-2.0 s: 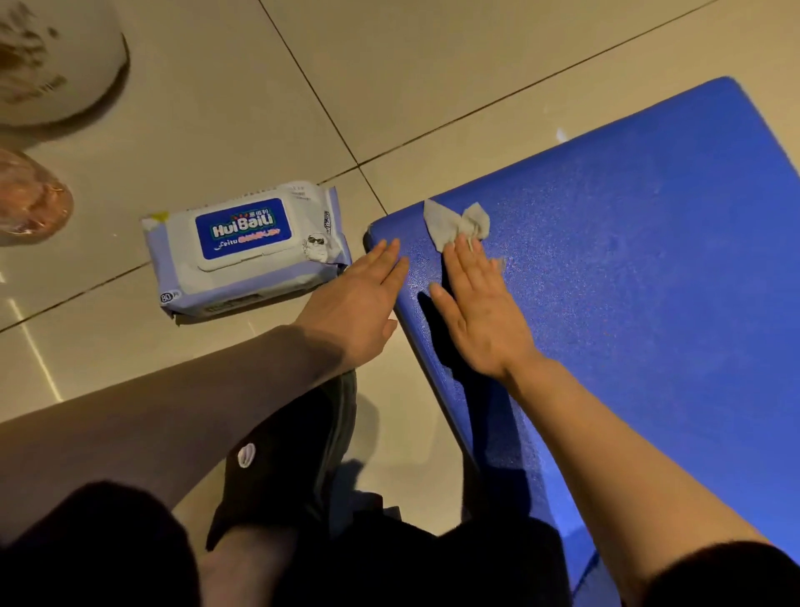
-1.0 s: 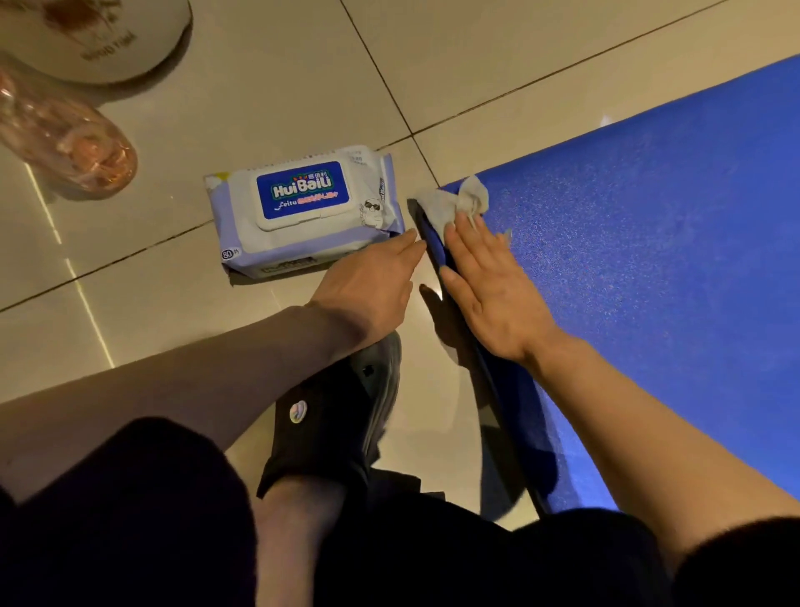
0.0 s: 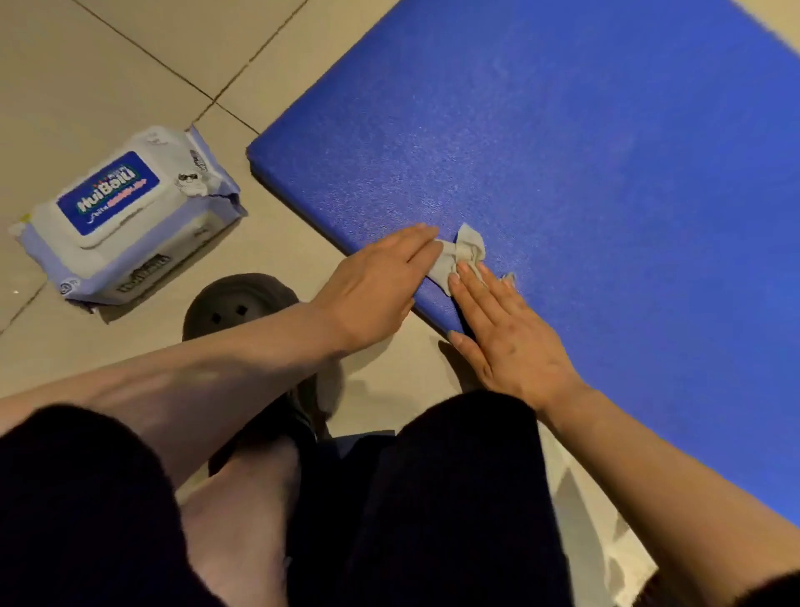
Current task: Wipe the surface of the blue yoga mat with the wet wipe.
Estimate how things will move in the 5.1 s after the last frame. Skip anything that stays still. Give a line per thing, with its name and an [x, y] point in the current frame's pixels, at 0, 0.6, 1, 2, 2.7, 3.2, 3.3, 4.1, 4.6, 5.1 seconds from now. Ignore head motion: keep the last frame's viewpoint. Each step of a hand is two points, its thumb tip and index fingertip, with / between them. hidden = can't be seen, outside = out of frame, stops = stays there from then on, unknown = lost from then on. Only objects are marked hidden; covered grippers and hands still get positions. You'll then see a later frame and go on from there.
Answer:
blue yoga mat: [600, 188] [600, 188] outside hidden hidden hidden hidden hidden hidden hidden
crumpled white wet wipe: [460, 258] [594, 348] [707, 387] hidden hidden hidden hidden hidden hidden hidden
left hand: [402, 284]/[434, 238] [508, 398]/[574, 345] [603, 374]/[712, 388] unknown
right hand: [451, 327]/[458, 277] [558, 409]/[580, 369] [662, 482]/[703, 411] unknown

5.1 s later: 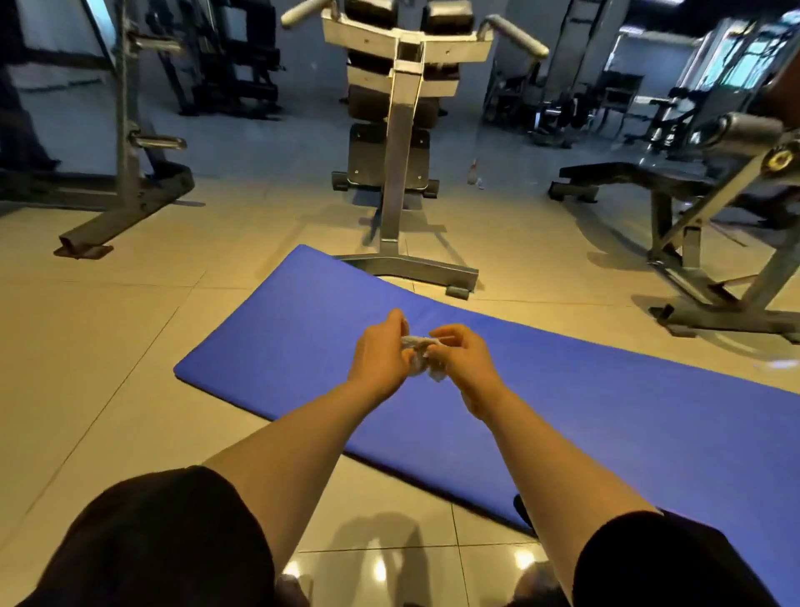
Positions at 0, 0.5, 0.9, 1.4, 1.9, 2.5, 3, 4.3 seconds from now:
blue yoga mat: [525, 400] [525, 400] [397, 367] [397, 377] [447, 430] [291, 465] stops
crumpled white wet wipe: [422, 354] [392, 419] [391, 418] [397, 426] [485, 471] [434, 561] [223, 577] [121, 581]
left hand: [409, 350]/[406, 338] [380, 406]/[383, 402] [374, 453]/[381, 414] [363, 446]/[373, 419] [377, 496]/[415, 465] [376, 564]/[400, 518] [137, 574]/[154, 547] outside/[113, 602]
right hand: [432, 354]/[428, 342] [390, 412]/[391, 393] [369, 453]/[380, 421] [399, 467]/[394, 430] [494, 540]/[483, 490] [440, 598]/[437, 563] [234, 573]/[225, 565] outside/[113, 593]

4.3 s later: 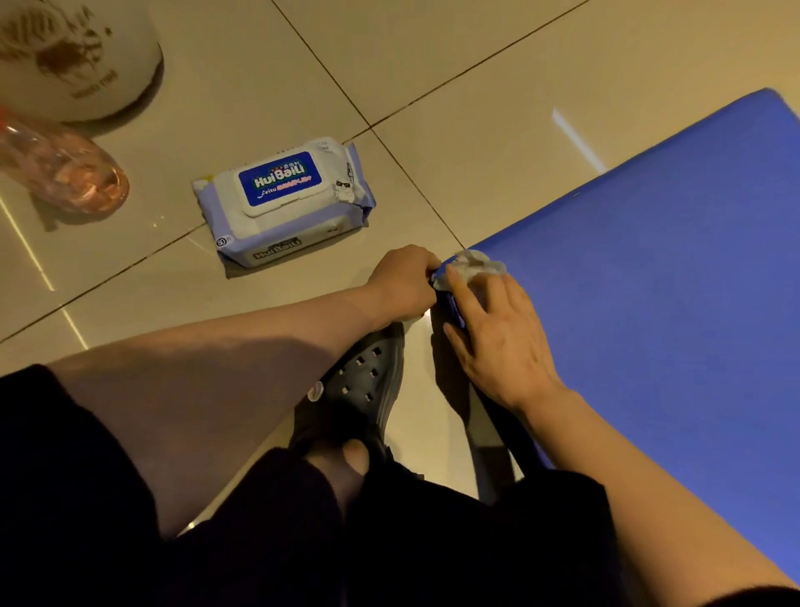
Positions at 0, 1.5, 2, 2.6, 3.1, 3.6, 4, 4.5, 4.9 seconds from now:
crumpled white wet wipe: [470, 269] [482, 287] [478, 242] [497, 229] [529, 224] [565, 210] [571, 186] [582, 179] [611, 170]
left hand: [430, 293]/[442, 275] [425, 286]/[439, 280] [427, 276]/[438, 259] [469, 315]/[477, 258] [497, 300]/[510, 248] [525, 280]/[538, 227] [535, 273]/[548, 226] [542, 263]/[554, 222] [574, 244]/[578, 218]
right hand: [450, 323]/[456, 272] [454, 343]/[483, 297] [445, 287]/[455, 240] [481, 276]/[495, 238] [514, 267]/[520, 235] [551, 250]/[549, 224] [558, 221]/[561, 201] [572, 220]/[572, 198] [597, 208]/[594, 191]

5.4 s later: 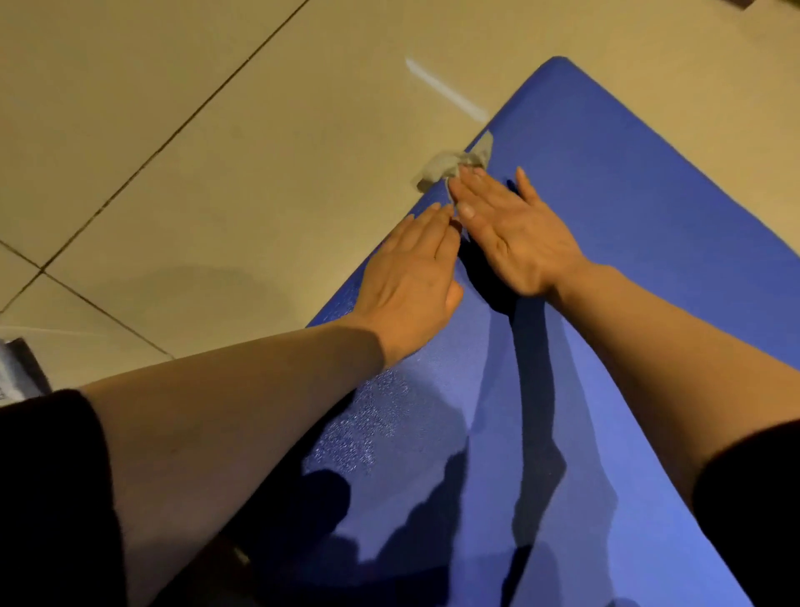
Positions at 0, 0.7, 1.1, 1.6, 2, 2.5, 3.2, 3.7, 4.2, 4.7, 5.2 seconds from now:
crumpled white wet wipe: [455, 164] [500, 99] [535, 70] [588, 59] [630, 89] [626, 116] [577, 97] [567, 140] [527, 215] [496, 278] [442, 306]
left hand: [446, 272]/[446, 230] [477, 232]/[470, 190] [525, 199]/[523, 142] [519, 204]/[514, 155] [521, 204]/[515, 157] [524, 204]/[516, 157] [527, 201]/[519, 149] [515, 223]/[522, 153] [458, 315]/[470, 242] [413, 394]/[422, 311] [363, 444]/[373, 358]
right hand: [464, 208]/[458, 169] [491, 148]/[497, 114] [519, 118]/[530, 83] [565, 97]/[580, 74] [603, 122]/[621, 96] [578, 150]/[607, 120] [529, 127]/[554, 105] [520, 174]/[545, 145] [479, 261]/[509, 217] [443, 335]/[478, 276] [388, 380]/[429, 308]

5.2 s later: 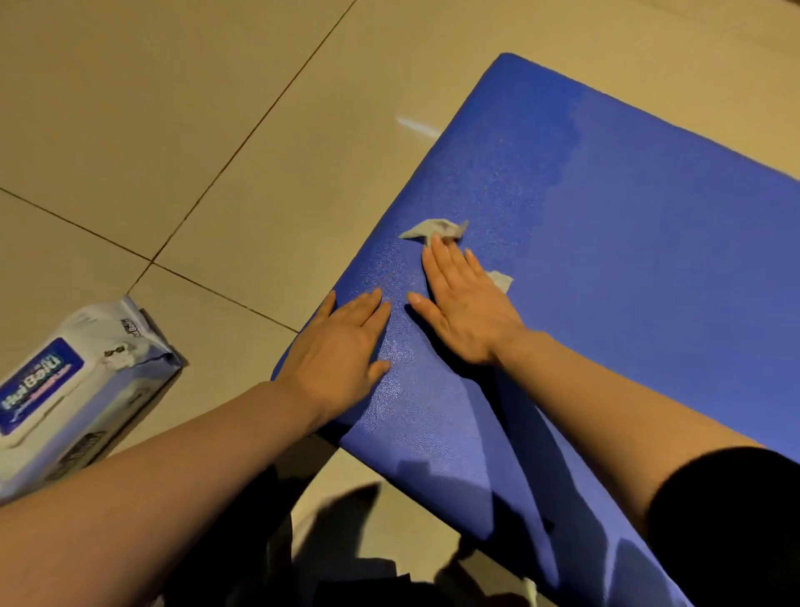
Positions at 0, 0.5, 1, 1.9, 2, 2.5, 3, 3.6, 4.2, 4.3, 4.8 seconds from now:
crumpled white wet wipe: [438, 234] [403, 289] [387, 360] [371, 436] [357, 428] [412, 461] [410, 437] [437, 445] [445, 471] [435, 463] [469, 452]
left hand: [397, 352]/[392, 284] [370, 392]/[363, 320] [341, 442]/[338, 373] [302, 452]/[333, 394] [300, 447]/[334, 397] [336, 468]/[372, 406] [354, 463]/[377, 401] [365, 475]/[387, 407] [377, 482]/[405, 418] [382, 481]/[410, 418] [392, 477]/[424, 417]
right hand: [407, 295]/[430, 244] [390, 363]/[397, 299] [377, 442]/[385, 362] [376, 534]/[376, 448] [354, 527]/[360, 442] [401, 565]/[404, 476] [402, 486]/[384, 428] [443, 516]/[438, 457] [429, 562]/[434, 468] [430, 550]/[430, 461] [455, 542]/[461, 453]

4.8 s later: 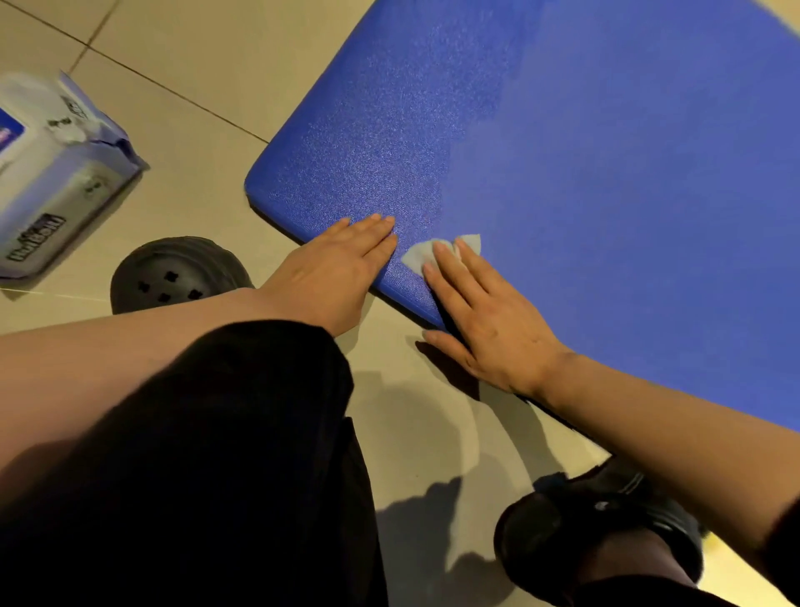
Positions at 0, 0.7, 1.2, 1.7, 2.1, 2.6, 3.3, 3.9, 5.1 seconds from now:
crumpled white wet wipe: [441, 254] [452, 212] [464, 149] [472, 101] [497, 95] [520, 40] [558, 21] outside outside
left hand: [369, 270]/[401, 218] [377, 251]/[416, 194] [420, 195]/[434, 137] [425, 161]/[416, 127] [454, 152]/[443, 103] [454, 171]/[469, 79] [501, 113]/outside [502, 110]/outside outside
right hand: [423, 327]/[433, 260] [426, 269]/[445, 219] [422, 196]/[448, 149] [445, 140]/[458, 106] [466, 132]/[483, 100] [486, 70]/[506, 46] [535, 51]/[543, 27] outside outside

